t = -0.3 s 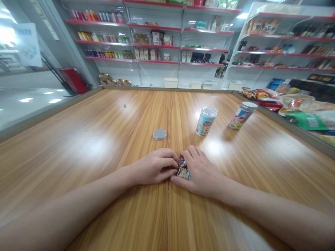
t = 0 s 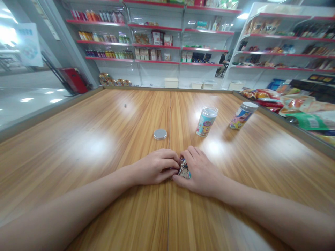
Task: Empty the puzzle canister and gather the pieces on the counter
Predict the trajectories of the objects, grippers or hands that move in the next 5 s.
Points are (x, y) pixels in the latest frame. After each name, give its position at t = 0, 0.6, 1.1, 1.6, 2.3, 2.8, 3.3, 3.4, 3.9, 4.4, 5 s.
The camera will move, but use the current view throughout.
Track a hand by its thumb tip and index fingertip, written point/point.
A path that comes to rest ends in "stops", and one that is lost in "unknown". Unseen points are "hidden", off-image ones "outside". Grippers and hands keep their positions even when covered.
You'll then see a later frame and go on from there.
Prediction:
pile of jigsaw puzzle pieces: (183, 169) (183, 170) (180, 169) (181, 168) (182, 170) (189, 175) stops
light blue open puzzle canister: (206, 122) (206, 122) (206, 122) (206, 122) (206, 122) (206, 122) (206, 122) (206, 122) (193, 139) (185, 141) (182, 147)
left hand: (176, 172)/(179, 173) (173, 173)/(180, 174) (174, 172)/(177, 166) (177, 171)/(177, 167) (179, 178)/(178, 165) (178, 181)/(182, 161) (177, 184)/(185, 165) (178, 183)/(185, 166) (175, 166)/(180, 141) (174, 166)/(177, 138) (175, 165)/(177, 146)
right hand: (176, 174)/(181, 164) (178, 174)/(182, 166) (179, 173)/(182, 166) (179, 169)/(182, 168) (181, 172)/(178, 157) (196, 146)/(184, 149) (204, 132)/(217, 121) (202, 131)/(216, 116) (196, 146)/(193, 130) (194, 150)/(189, 132) (193, 153)/(186, 137)

